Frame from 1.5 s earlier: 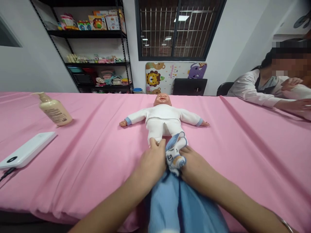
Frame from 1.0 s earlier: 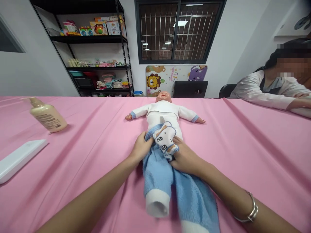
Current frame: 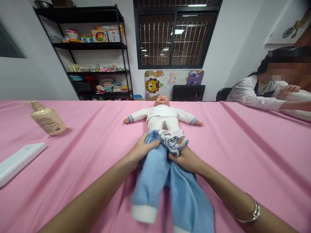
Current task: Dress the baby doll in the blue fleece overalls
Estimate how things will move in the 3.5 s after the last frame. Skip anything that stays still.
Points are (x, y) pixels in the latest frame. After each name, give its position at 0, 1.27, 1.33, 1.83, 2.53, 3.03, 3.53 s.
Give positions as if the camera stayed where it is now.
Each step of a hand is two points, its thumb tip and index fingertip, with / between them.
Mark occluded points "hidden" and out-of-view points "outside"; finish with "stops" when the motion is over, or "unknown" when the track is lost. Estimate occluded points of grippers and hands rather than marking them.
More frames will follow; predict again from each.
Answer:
baby doll: (163, 120) (161, 123) (161, 123) (161, 123) (162, 124) (161, 125) (164, 128)
blue fleece overalls: (170, 173) (171, 160) (171, 161) (167, 164) (165, 161) (161, 161) (173, 151)
left hand: (161, 138)/(158, 133) (152, 130)/(158, 129) (156, 132)/(159, 129) (155, 131)/(160, 133) (155, 132)/(153, 132) (150, 128)/(143, 139) (154, 146)/(155, 149)
right hand: (170, 153)/(163, 147) (169, 142)/(167, 136) (169, 141)/(168, 136) (166, 162)/(160, 146) (168, 153)/(164, 144) (164, 152)/(165, 149) (192, 120)/(189, 123)

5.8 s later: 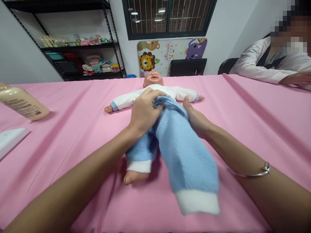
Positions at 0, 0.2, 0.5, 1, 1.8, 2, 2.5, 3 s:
baby doll: (156, 107) (157, 105) (156, 105) (157, 104) (159, 113) (160, 113) (161, 107) (162, 112)
blue fleece overalls: (170, 139) (160, 140) (173, 132) (167, 132) (161, 133) (162, 130) (165, 124) (167, 131)
left hand: (161, 104)/(167, 100) (162, 105)/(159, 109) (172, 126)/(174, 115) (167, 116)/(169, 113) (147, 108)/(146, 110) (146, 111)/(149, 112) (145, 102)/(150, 109) (137, 105)/(138, 112)

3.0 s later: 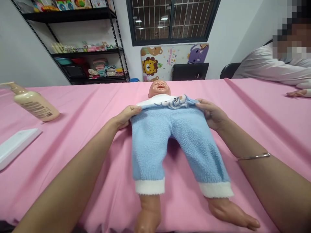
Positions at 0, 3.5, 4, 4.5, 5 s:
baby doll: (166, 114) (163, 121) (166, 122) (163, 121) (159, 121)
blue fleece overalls: (171, 133) (169, 144) (171, 140) (166, 140) (164, 139)
left hand: (143, 108)/(143, 114) (104, 97)/(102, 98) (113, 100)/(113, 103) (141, 104)/(139, 115) (139, 114)/(132, 119)
right hand: (193, 105)/(194, 103) (151, 91)/(149, 85) (163, 99)/(164, 94) (176, 114)/(184, 117) (177, 110)/(182, 112)

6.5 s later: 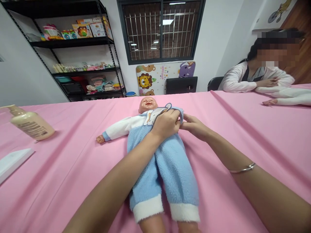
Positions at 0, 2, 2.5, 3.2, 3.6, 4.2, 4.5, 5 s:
blue fleece overalls: (159, 154) (157, 153) (161, 153) (158, 150) (156, 152) (156, 146) (152, 145) (158, 144)
left hand: (177, 119)/(180, 118) (181, 122)/(191, 110) (166, 104)/(168, 106) (137, 113)/(136, 115) (139, 127)/(138, 135) (137, 124)/(139, 124) (132, 122)/(131, 125) (134, 125)/(136, 128)

